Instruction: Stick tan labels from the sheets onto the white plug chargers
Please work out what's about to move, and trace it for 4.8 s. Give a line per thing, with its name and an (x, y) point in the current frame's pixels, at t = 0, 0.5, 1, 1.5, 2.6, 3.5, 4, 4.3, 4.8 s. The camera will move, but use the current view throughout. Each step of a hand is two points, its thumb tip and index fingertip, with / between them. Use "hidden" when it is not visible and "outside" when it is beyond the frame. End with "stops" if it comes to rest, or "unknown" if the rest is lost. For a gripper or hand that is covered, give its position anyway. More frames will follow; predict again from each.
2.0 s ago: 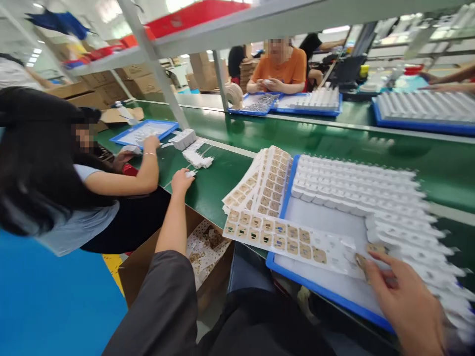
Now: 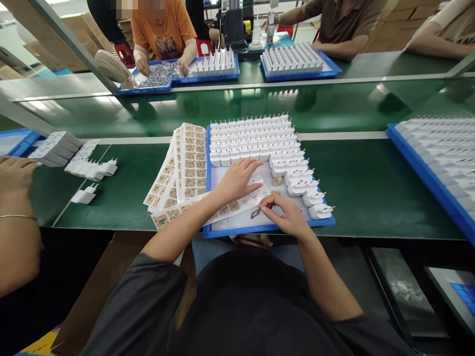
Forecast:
white plug charger: hidden (268, 174) (251, 201) (250, 201) (248, 202) (243, 202) (244, 203) (243, 203) (234, 196)
tan label: (255, 213) (262, 207) (256, 215) (256, 204) (249, 203) (243, 203) (245, 207) (244, 205) (274, 194)
left hand: (260, 185)/(264, 166) (268, 181)/(260, 170) (250, 212)/(246, 193) (250, 210)/(247, 192) (251, 209)/(247, 194) (248, 213)/(240, 198) (247, 208)/(241, 203) (249, 212)/(240, 199) (244, 203)/(236, 186)
right hand: (264, 208)/(263, 210) (270, 206)/(269, 207) (263, 210)/(263, 210) (264, 199)/(264, 199) (256, 197)/(257, 198) (248, 203)/(244, 194) (251, 201)/(245, 197) (252, 201)/(250, 200) (275, 189)/(272, 183)

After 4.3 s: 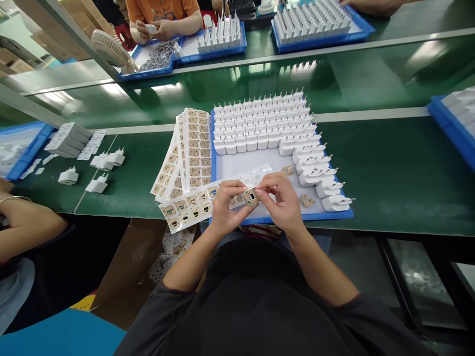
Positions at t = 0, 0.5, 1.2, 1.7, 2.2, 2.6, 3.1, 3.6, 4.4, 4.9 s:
long sheet of tan labels: (215, 200) (215, 200) (219, 199) (224, 199) (229, 204) (236, 203) (241, 189) (231, 201) stops
white plug charger: (249, 196) (241, 187) (113, 180) stops
white plug charger: hidden hidden hidden hidden hidden hidden hidden (288, 141) (251, 190) (247, 190)
tan label: (251, 197) (284, 185) hidden hidden hidden hidden hidden hidden hidden hidden
tan label: hidden hidden hidden hidden hidden (242, 192) (257, 193) (263, 201) (261, 202) (257, 198)
left hand: (256, 204)/(246, 190) (250, 194)/(242, 177) (121, 175)/(107, 183) (185, 177)/(182, 170) (233, 188)/(233, 183) (240, 186)/(240, 177) (239, 175)/(247, 169) (290, 152)/(293, 140) (247, 188)/(249, 182) (253, 197)/(248, 180)
right hand: (259, 193)/(257, 191) (285, 179)/(283, 172) (258, 194)/(252, 190) (245, 199)/(238, 192) (245, 196)/(235, 188) (247, 188)/(241, 188) (264, 189)/(263, 191) (262, 198)/(262, 200) (268, 194)/(267, 195) (261, 189)/(262, 187)

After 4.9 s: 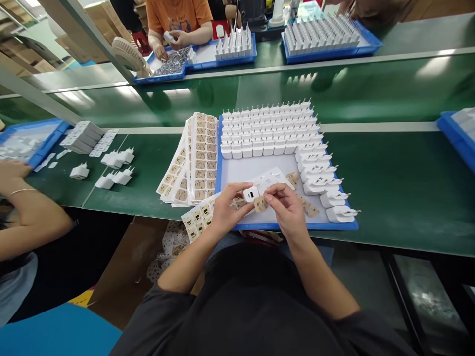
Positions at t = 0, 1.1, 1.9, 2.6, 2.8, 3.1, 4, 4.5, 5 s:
tan label: (260, 204) (254, 198) (250, 198) (251, 200) (251, 201) (251, 198) (252, 199) (248, 195) (286, 189)
left hand: (256, 203)/(252, 186) (259, 205)/(255, 188) (257, 204)/(253, 188) (257, 204)/(251, 193) (257, 204)/(253, 195) (254, 204)/(248, 192) (258, 205)/(251, 193) (255, 201)/(247, 187) (254, 199)/(245, 186)
right hand: (265, 195)/(266, 193) (262, 192)/(263, 190) (257, 194)/(255, 191) (255, 194)/(256, 191) (255, 194)/(257, 193) (254, 201)/(256, 191) (259, 193)/(258, 191) (282, 187)/(280, 185) (290, 194)/(288, 190)

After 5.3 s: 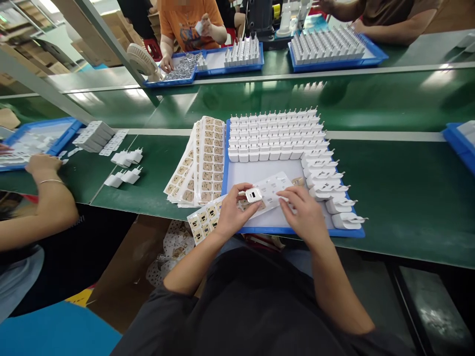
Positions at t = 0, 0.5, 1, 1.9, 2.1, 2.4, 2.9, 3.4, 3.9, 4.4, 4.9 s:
long sheet of tan labels: (240, 208) (243, 203) (241, 205) (248, 217) (249, 216) (254, 216) (229, 199) (222, 172) (221, 176) stops
white plug charger: (253, 195) (149, 170) (127, 177) (131, 179) stops
white plug charger: hidden hidden hidden hidden hidden hidden hidden hidden (312, 180) (284, 183) (267, 200)
tan label: hidden hidden hidden hidden hidden (255, 214) (276, 211) (267, 212) (271, 239) (277, 230) (276, 210)
left hand: (260, 202)/(252, 188) (157, 176)/(146, 168) (140, 177)/(133, 174) (251, 215)/(256, 191) (255, 212)/(260, 191) (257, 212)/(262, 194) (231, 193)/(243, 180) (236, 172)/(249, 170) (310, 200)/(313, 183) (285, 187)/(273, 178) (268, 208)/(269, 189)
right hand: (281, 200)/(276, 195) (262, 208)/(257, 202) (262, 208)/(256, 204) (261, 211)/(254, 205) (261, 212)/(253, 208) (262, 215)/(257, 216) (285, 206)/(283, 208) (273, 208)/(272, 210) (277, 232)/(275, 232) (282, 221)/(280, 220) (284, 202)/(282, 201)

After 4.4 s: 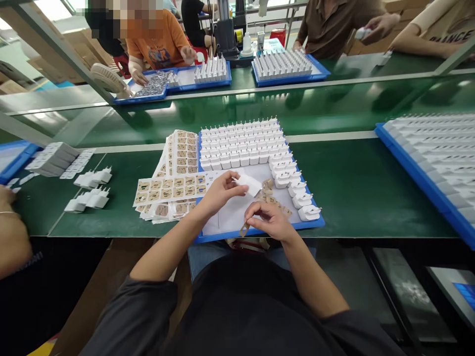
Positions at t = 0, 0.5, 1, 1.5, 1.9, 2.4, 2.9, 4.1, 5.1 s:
white plug charger: (249, 185) (235, 202) (234, 208) (234, 207) (233, 207) (234, 208) (232, 206) (229, 208) (130, 195)
tan label: (244, 229) (242, 211) (237, 209) (238, 208) (237, 208) (237, 208) (233, 208) (231, 212) (257, 196)
left hand: (249, 189)/(241, 181) (237, 210)/(238, 192) (240, 216)/(237, 199) (239, 216)/(240, 200) (239, 216)/(240, 199) (239, 216)/(240, 199) (238, 214)/(237, 198) (235, 212)/(231, 206) (140, 198)/(124, 190)
right hand: (248, 220)/(247, 220) (247, 202)/(248, 202) (243, 200)/(245, 196) (243, 199)/(245, 196) (242, 199)/(246, 197) (241, 202)/(243, 195) (238, 201)/(239, 195) (238, 207)/(236, 203) (257, 193)/(258, 184)

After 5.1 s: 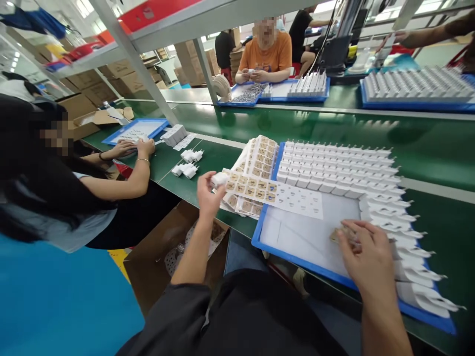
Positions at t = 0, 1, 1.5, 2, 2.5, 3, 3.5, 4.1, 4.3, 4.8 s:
long sheet of tan labels: (269, 193) (267, 194) (287, 211) (288, 212) (281, 219) (295, 227) (290, 227) (291, 237) stops
white plug charger: (220, 180) (198, 179) stops
tan label: hidden hidden hidden hidden hidden (293, 237) (291, 237) (317, 248) (328, 289) outside
left hand: (224, 185)/(216, 174) (264, 195)/(268, 190) (271, 219)/(277, 211) (273, 217)/(280, 215) (286, 234)/(289, 228) (285, 233)/(283, 224) (284, 231)/(278, 224) (274, 260)/(264, 271) (319, 258)/(314, 259) (430, 320)/(440, 305)
right hand: (341, 232)/(343, 223) (290, 214)/(284, 212) (319, 231)/(311, 229) (297, 226)/(292, 220) (299, 238)/(291, 227) (297, 233)/(291, 226) (297, 235)/(293, 234) (330, 250)/(328, 251) (342, 285)/(341, 287) outside

